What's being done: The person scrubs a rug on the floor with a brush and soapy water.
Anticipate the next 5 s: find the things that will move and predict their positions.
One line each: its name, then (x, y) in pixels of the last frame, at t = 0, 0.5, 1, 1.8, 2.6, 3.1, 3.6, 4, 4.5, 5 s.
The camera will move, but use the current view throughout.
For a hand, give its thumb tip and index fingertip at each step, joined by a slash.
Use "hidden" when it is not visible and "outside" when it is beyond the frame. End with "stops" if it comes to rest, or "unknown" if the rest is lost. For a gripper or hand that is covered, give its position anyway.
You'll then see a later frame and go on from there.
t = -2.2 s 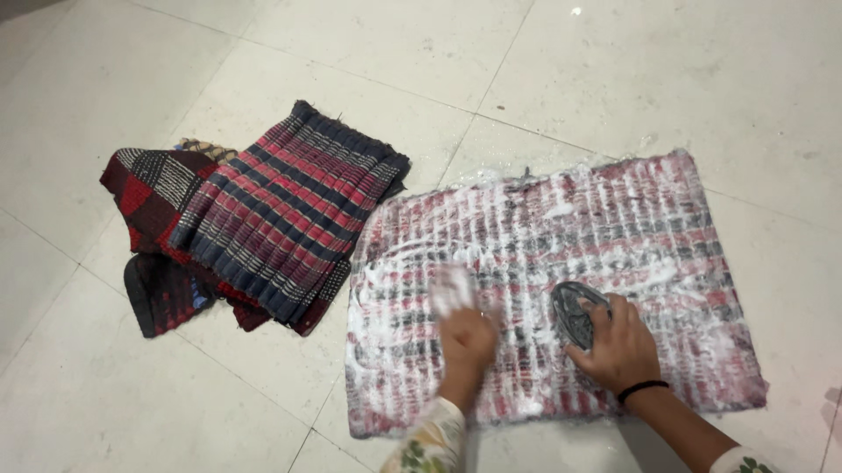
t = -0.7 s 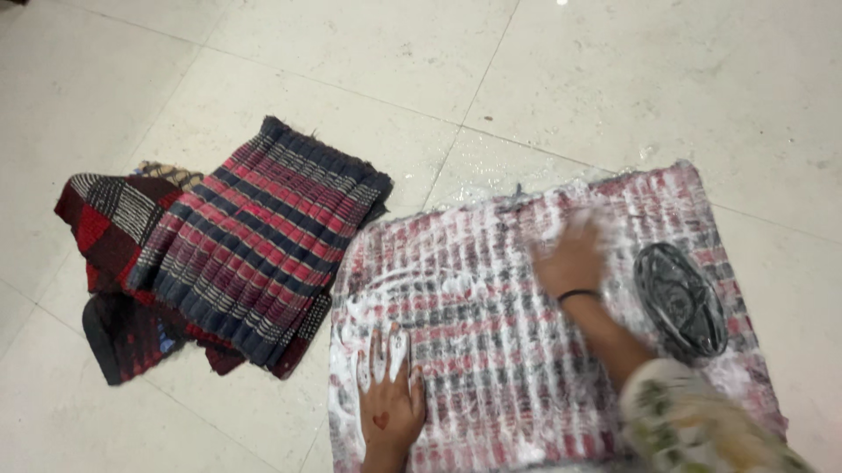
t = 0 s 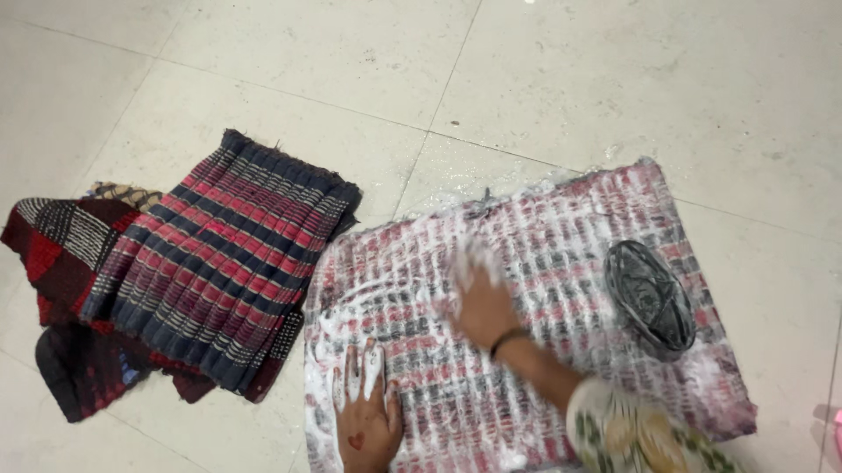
left hand: (391, 390)/(378, 350) (396, 395)/(384, 364) (396, 401)/(380, 359) (374, 389)/(383, 415) (415, 405)/(400, 405) (375, 449)/(343, 420) (409, 411)/(393, 399) (504, 444)/(471, 388) (394, 419)/(357, 393) (385, 405)/(372, 394)
right hand: (434, 300)/(455, 249) (485, 374)/(513, 325) (545, 389)/(579, 350) (616, 385)/(615, 339) (617, 391)/(616, 343) (616, 393)/(616, 345) (615, 394)/(616, 345) (582, 385)/(598, 343) (570, 371)/(602, 323) (579, 367)/(579, 316)

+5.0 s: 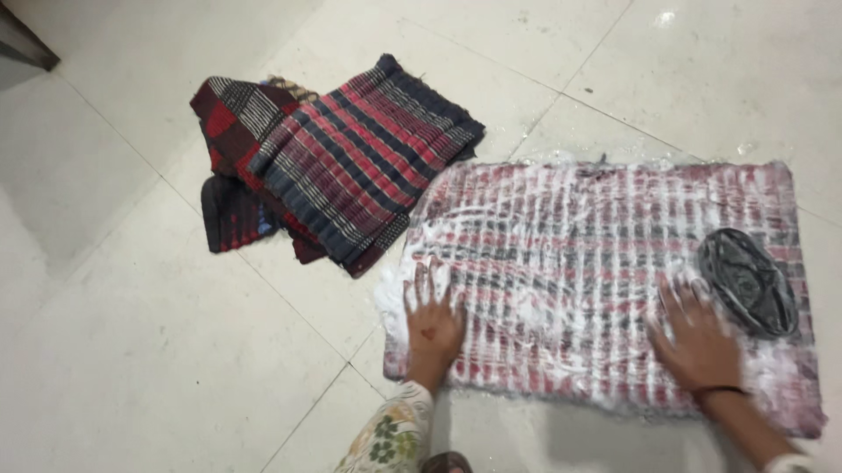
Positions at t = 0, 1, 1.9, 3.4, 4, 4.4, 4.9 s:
left hand: (464, 303)/(449, 299) (459, 331)/(453, 306) (501, 325)/(474, 295) (488, 351)/(484, 361) (566, 374)/(556, 334) (476, 330)/(453, 305) (477, 328)/(470, 297)
right hand: (644, 336)/(658, 293) (622, 411)/(597, 369) (621, 325)/(658, 299) (617, 364)/(630, 322) (622, 358)/(639, 318) (624, 362)/(638, 321) (694, 364)/(707, 319)

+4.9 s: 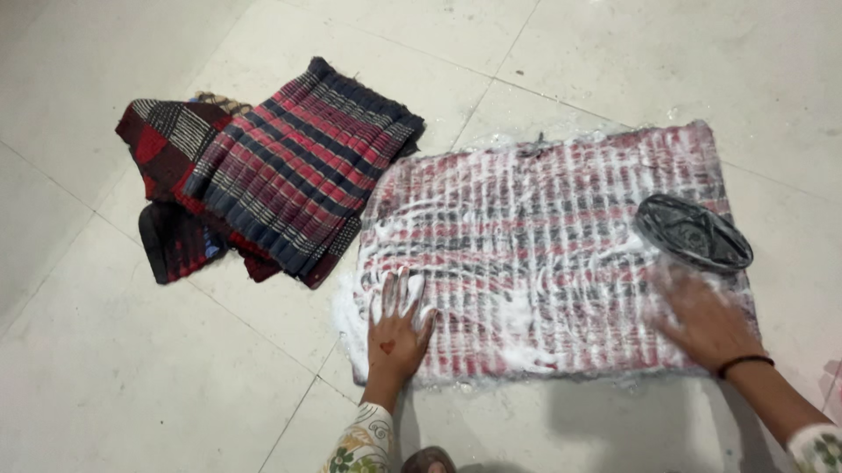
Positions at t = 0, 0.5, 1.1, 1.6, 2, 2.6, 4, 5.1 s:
dark oval scrub brush: (693, 233) (693, 233) (693, 233) (693, 233) (693, 233) (693, 233) (783, 208) (823, 242)
left hand: (438, 312)/(429, 283) (431, 318)/(415, 299) (437, 314)/(424, 283) (485, 342)/(468, 304) (471, 299)/(456, 269) (461, 276)/(456, 239) (459, 263)/(450, 232) (470, 269)/(446, 236)
right hand: (647, 312)/(654, 267) (618, 307)/(614, 290) (645, 346)/(643, 309) (545, 346)/(530, 317) (512, 319)/(525, 275) (486, 288)/(472, 258) (654, 138)/(696, 125) (634, 245)/(677, 224)

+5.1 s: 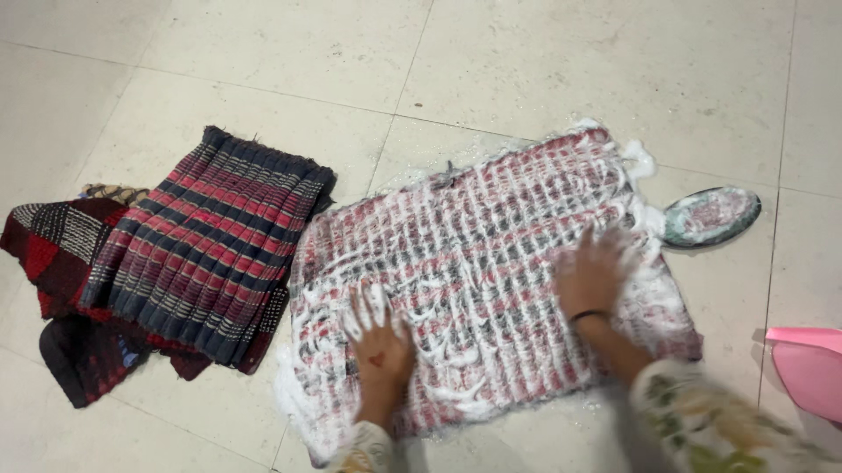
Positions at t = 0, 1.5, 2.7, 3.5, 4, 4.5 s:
soapy red and black striped rug: (487, 292) (487, 292) (495, 300) (515, 296) stops
left hand: (409, 309)/(379, 279) (429, 371)/(416, 341) (310, 358)/(295, 345) (485, 381)/(489, 349) (463, 304)/(447, 303) (451, 273)/(457, 252)
right hand: (563, 249)/(597, 221) (537, 372)/(514, 343) (694, 302)/(711, 281) (549, 349)/(558, 305) (541, 328)/(553, 284) (545, 329)/(553, 284)

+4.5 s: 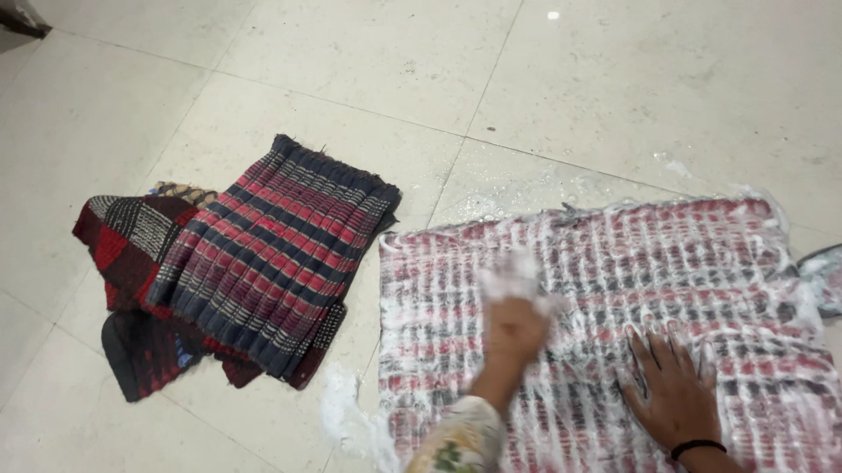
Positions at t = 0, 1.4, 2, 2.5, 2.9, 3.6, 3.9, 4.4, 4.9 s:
left hand: (524, 316)/(527, 292) (565, 349)/(549, 313) (412, 311)/(414, 309) (445, 348)/(423, 357) (550, 399)/(527, 396) (454, 396)/(448, 409) (569, 420)/(557, 423) (447, 388)/(423, 383) (492, 392)/(464, 385)
right hand: (625, 386)/(636, 338) (621, 385)/(633, 338) (619, 383)/(633, 338) (619, 384)/(633, 339) (619, 382)/(633, 338) (625, 383)/(634, 338) (623, 392)/(637, 345) outside/(480, 428) (599, 402)/(634, 365)

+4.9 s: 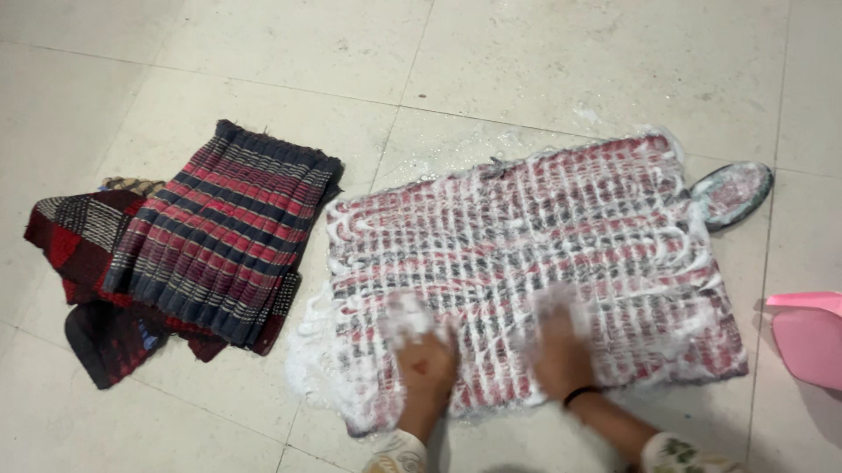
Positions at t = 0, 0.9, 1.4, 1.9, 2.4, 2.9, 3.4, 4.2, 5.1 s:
left hand: (441, 332)/(419, 332) (393, 325)/(371, 323) (423, 279)/(404, 289) (423, 280)/(406, 283) (421, 273)/(404, 280) (421, 276)/(403, 281) (419, 277)/(399, 284) (415, 290)/(400, 300) (374, 376)/(360, 367)
right hand: (539, 331)/(566, 294) (599, 322)/(587, 290) (484, 307)/(468, 276) (469, 213)/(490, 181) (609, 167)/(639, 137) (572, 226)/(568, 191) (546, 159)/(577, 138) (482, 315)/(496, 280) (616, 353)/(596, 327)

